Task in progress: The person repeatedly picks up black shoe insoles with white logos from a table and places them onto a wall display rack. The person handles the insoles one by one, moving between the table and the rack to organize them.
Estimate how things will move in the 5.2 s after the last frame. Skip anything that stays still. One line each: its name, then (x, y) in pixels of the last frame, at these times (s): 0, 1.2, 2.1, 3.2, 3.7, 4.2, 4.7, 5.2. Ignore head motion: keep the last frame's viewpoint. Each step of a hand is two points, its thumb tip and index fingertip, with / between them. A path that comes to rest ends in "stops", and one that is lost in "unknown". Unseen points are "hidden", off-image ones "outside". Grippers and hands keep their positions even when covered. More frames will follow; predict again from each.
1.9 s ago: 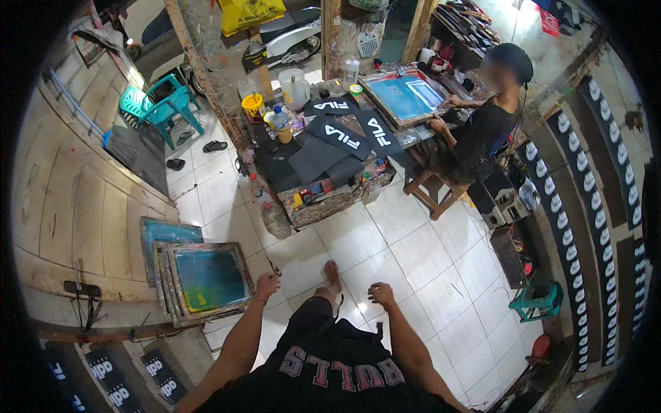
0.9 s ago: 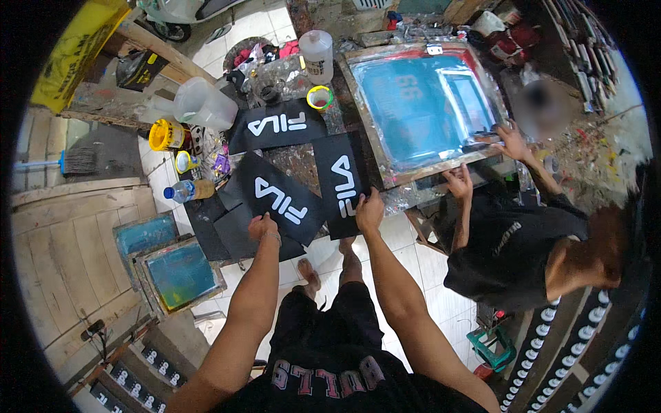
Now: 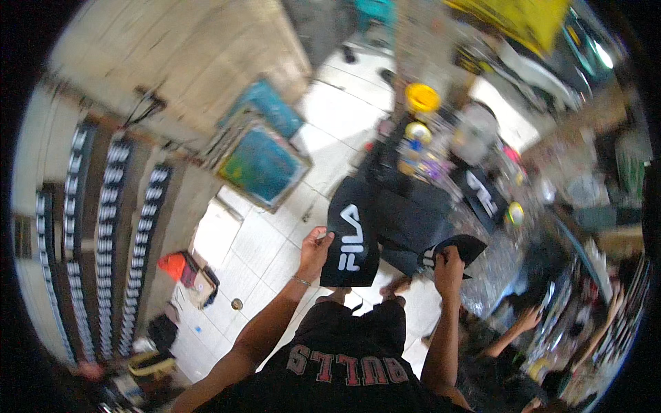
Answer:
black FILA insole sheet: (351, 235) (143, 269) (119, 259) (104, 234) (29, 171) (43, 149) (48, 153) (48, 153)
black FILA insole sheet: (452, 256) (82, 195) (42, 170) (44, 181) stops
left hand: (332, 234)/(332, 233) (148, 280)/(147, 281) (121, 267)/(121, 267) (100, 245)/(99, 245) (106, 238)/(106, 237) (117, 222)/(118, 220) (123, 225)/(123, 224) (155, 229)/(158, 229)
right hand: (440, 256)/(444, 251) (80, 176)/(85, 173) (38, 151)/(39, 149) (103, 223)/(106, 219) unknown

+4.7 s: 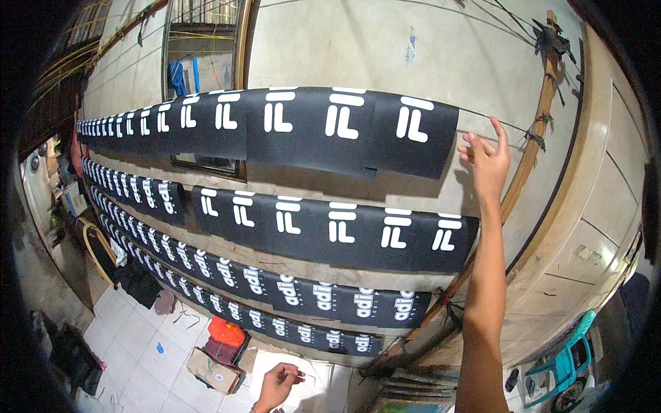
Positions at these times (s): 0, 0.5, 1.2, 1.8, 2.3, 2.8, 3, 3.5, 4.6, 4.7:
left hand: (295, 372)/(297, 370) (298, 387)/(299, 387) outside unknown
right hand: (472, 134)/(489, 122) (391, 373)/(394, 369) unknown

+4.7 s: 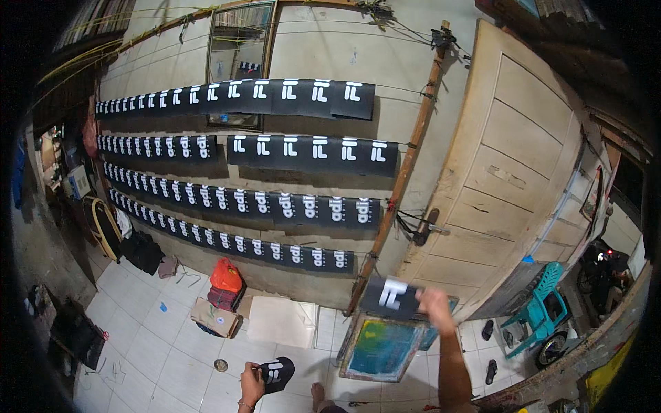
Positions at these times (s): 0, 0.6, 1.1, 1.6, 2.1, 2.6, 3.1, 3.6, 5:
black FILA insole sheet: (275, 374) (274, 284) (282, 264) (215, 283) (111, 269) (81, 229) (81, 150) (107, 65) hidden
black FILA insole sheet: (393, 297) (396, 73) (403, 104) hidden hidden hidden hidden hidden hidden
left hand: (260, 371)/(257, 368) (246, 308)/(244, 306) (266, 291)/(261, 291) (223, 301)/(221, 300) (120, 295)/(120, 293) (85, 252)/(84, 251) (97, 273)/(97, 275) (95, 240)/(96, 244) (113, 195)/(117, 194)
right hand: (419, 297)/(424, 304) (414, 64)/(411, 65) (411, 92)/(414, 86) unknown

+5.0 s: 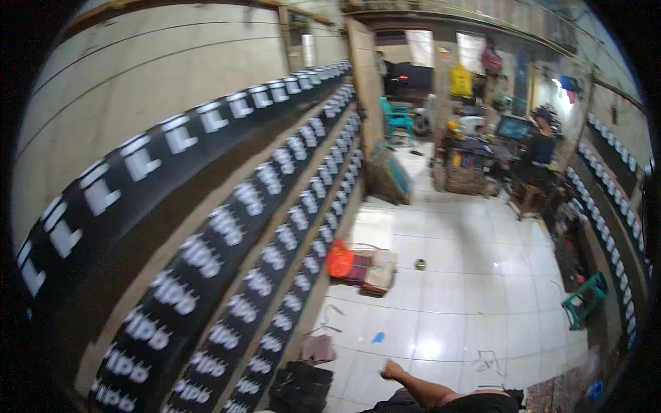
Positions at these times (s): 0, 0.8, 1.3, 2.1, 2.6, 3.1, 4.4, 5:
black FILA insole sheet: hidden hidden (474, 146) (474, 146) (474, 146) (473, 146) (476, 145) (516, 191)
black FILA insole sheet: hidden hidden (487, 150) (487, 150) (487, 150) (486, 152) (463, 156) (441, 217)
left hand: (267, 380)/(259, 376) (429, 294)/(427, 297) (434, 242)/(431, 243) (456, 192)/(456, 195) (463, 160)/(463, 162) (467, 158)/(465, 158) (478, 167)/(476, 168) (506, 217)/(507, 222)
right hand: (374, 374)/(380, 371) (482, 329)/(481, 331) (491, 281)/(487, 282) (506, 206)/(505, 207) (501, 182)/(501, 184) (491, 158)/(493, 157) (460, 151)/(457, 149) (439, 213)/(435, 215)

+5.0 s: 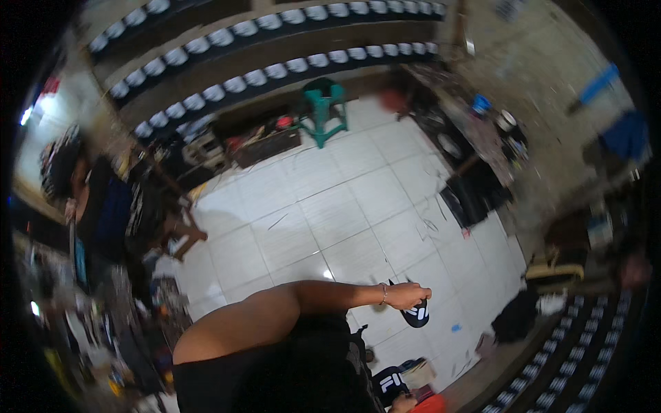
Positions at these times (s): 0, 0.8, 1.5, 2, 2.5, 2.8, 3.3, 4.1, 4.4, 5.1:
black FILA insole sheet: (415, 310) (538, 244) (588, 267) (621, 252) (622, 260) (626, 266) (633, 260) hidden hidden hidden
black FILA insole sheet: (389, 384) (491, 339) (624, 313) hidden hidden hidden hidden hidden hidden hidden
left hand: (420, 303)/(426, 298) (522, 252)/(521, 250) (577, 259)/(576, 259) (612, 239)/(610, 242) (614, 250)/(613, 250) (616, 251)/(617, 253) (618, 260)/(619, 259) (610, 272)/(609, 274) (607, 283)/(605, 285) (600, 284)/(599, 285)
right hand: (407, 389)/(406, 391) (505, 343)/(503, 344) unknown

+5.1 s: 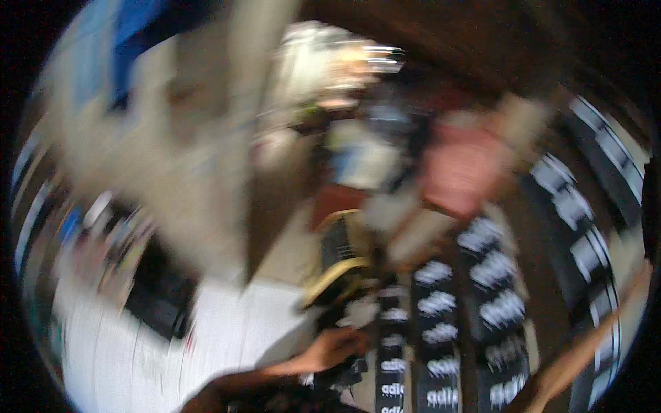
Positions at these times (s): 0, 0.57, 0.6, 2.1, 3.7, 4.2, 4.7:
left hand: (358, 345)/(362, 343) (102, 399)/(107, 389) (97, 400)/(100, 389) unknown
right hand: (612, 218)/(617, 207) (197, 363)/(199, 363) (193, 360)/(195, 361) (59, 340)/(61, 342) unknown

